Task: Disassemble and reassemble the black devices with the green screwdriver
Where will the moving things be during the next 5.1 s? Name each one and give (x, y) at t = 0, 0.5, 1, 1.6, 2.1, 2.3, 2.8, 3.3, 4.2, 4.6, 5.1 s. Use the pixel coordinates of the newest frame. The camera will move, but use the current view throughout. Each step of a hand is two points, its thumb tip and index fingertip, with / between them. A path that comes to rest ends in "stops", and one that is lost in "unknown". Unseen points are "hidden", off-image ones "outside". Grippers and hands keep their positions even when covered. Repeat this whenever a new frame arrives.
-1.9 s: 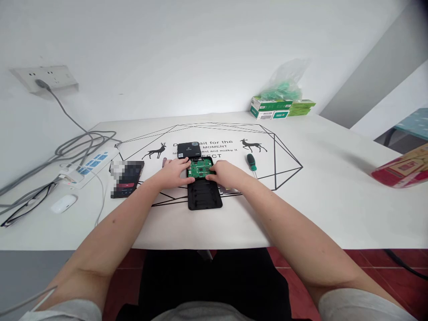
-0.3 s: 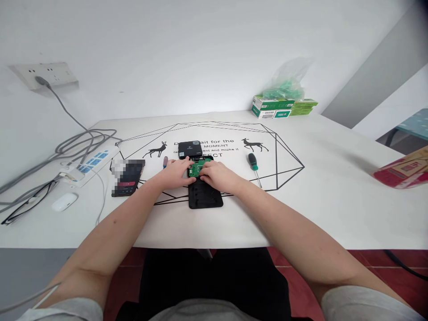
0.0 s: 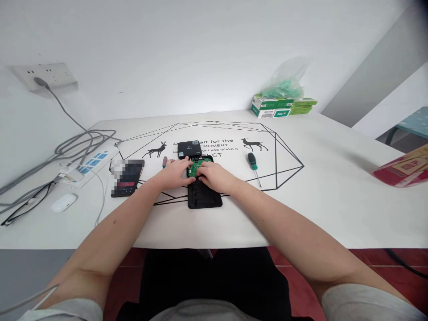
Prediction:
green and black screwdriver: (252, 164) (252, 164) (252, 164) (252, 164) (252, 164) (252, 164) (252, 164) (252, 164) (252, 164) (211, 154) (200, 156)
silver metal plate with yellow pad: (229, 188) (229, 188) (229, 188) (229, 188) (228, 186) (228, 186) (210, 186) (203, 193) stops
left hand: (193, 179)/(192, 166) (194, 179)/(193, 166) (195, 179)/(192, 168) (194, 179)/(192, 167) (194, 202)/(201, 170) (195, 200)/(200, 170) (194, 198)/(198, 169) (194, 199)/(198, 170) (172, 163)/(177, 163) (175, 164)/(177, 164) (177, 166)/(181, 166)
right hand: (201, 177)/(197, 177) (201, 176)/(197, 179) (201, 176)/(198, 179) (209, 172)/(214, 174) (232, 198)/(230, 183) (232, 196)/(228, 180) (214, 194)/(215, 187) (206, 201)/(207, 195) (246, 159)/(249, 158) (211, 146)/(218, 147) (202, 158)/(205, 150)

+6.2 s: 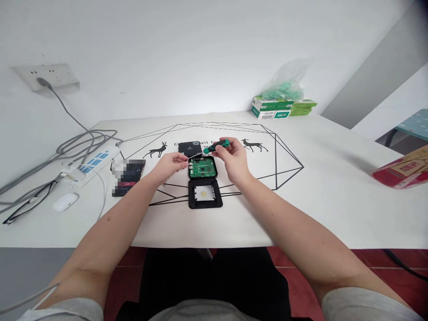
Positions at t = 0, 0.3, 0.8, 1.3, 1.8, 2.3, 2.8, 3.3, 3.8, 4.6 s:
green and black screwdriver: (211, 149) (212, 148) (211, 149) (211, 151) (198, 164) stops
left hand: (191, 165)/(187, 161) (190, 164)/(187, 162) (190, 166)/(189, 165) (194, 176)/(193, 175) (197, 189)/(197, 191) (194, 189)/(197, 191) (191, 176)/(192, 177) (193, 193)/(199, 171) (193, 197)/(199, 171) (193, 196)/(199, 168)
right hand: (214, 145)/(220, 141) (215, 145)/(220, 141) (214, 146)/(220, 141) (214, 152)/(215, 131) (202, 165)/(193, 147) (198, 168)/(192, 152) (203, 161)/(201, 152) (201, 162)/(200, 151) (209, 158)/(197, 150) (201, 164)/(200, 153)

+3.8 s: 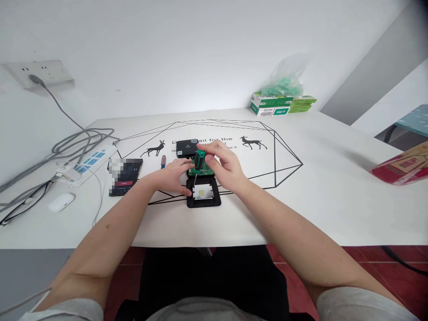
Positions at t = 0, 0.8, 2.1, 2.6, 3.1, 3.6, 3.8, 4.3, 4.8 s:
left hand: (191, 195)/(197, 170) (191, 195)/(197, 167) (191, 195)/(198, 169) (191, 195)/(198, 167) (191, 195)/(198, 166) (191, 195)/(197, 168) (191, 195)/(197, 169) (190, 195)/(197, 167) (167, 160)/(172, 156)
right hand: (206, 156)/(194, 148) (199, 163)/(197, 151) (200, 162)/(196, 153) (204, 158)/(194, 154) (198, 161)/(200, 155) (196, 164)/(196, 153) (196, 164)/(194, 153) (196, 162)/(196, 151) (203, 155)/(204, 148)

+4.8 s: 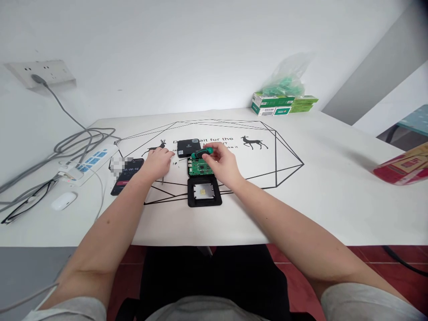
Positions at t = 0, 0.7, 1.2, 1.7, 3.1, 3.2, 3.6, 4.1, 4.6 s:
green and black screwdriver: (199, 154) (197, 154) (197, 154) (201, 152) (193, 174) (194, 174) (201, 170) stops
left hand: (168, 159)/(173, 155) (176, 162)/(175, 162) (175, 159)/(176, 162) (179, 161)/(180, 163) (193, 198)/(197, 198) unknown
right hand: (204, 155)/(205, 147) (202, 157)/(204, 151) (203, 156)/(205, 149) (206, 152)/(207, 144) (197, 174)/(186, 163) (202, 168)/(188, 162) (194, 174)/(199, 162) (204, 166)/(189, 158) (195, 170)/(197, 160)

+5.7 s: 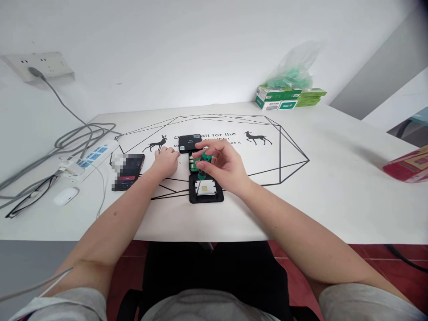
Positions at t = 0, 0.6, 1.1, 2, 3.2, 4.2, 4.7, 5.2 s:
green and black screwdriver: (204, 168) (198, 169) (198, 168) (216, 144) (218, 142) (213, 159) (217, 159) (218, 160)
left hand: (176, 159)/(180, 159) (177, 156)/(181, 158) (187, 155)/(187, 155) (197, 168)/(197, 167) (204, 175)/(201, 173) (211, 184)/(216, 188) (212, 185)/(217, 189) (204, 169)/(208, 172)
right hand: (197, 166)/(204, 157) (203, 162)/(189, 156) (203, 161)/(192, 155) (210, 148)/(219, 127) (216, 143)/(228, 122) (204, 161)/(204, 150) (205, 160)/(209, 150) (207, 155)/(215, 151)

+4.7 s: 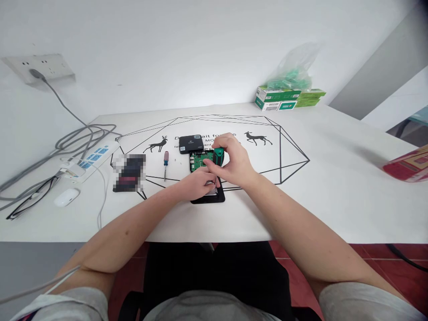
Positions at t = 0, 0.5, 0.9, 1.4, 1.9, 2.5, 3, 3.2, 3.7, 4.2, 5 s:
left hand: (212, 185)/(218, 189) (205, 170)/(209, 172) (200, 178)/(201, 163) (199, 190)/(200, 160) stops
right hand: (206, 161)/(210, 151) (208, 156)/(216, 152) (223, 149)/(218, 150) (212, 157)/(214, 154) (213, 155)/(214, 152) (220, 152)/(208, 151) (210, 152)/(219, 147) (206, 155)/(220, 148) (217, 150)/(210, 150) (208, 156)/(218, 151) (209, 154)/(218, 149)

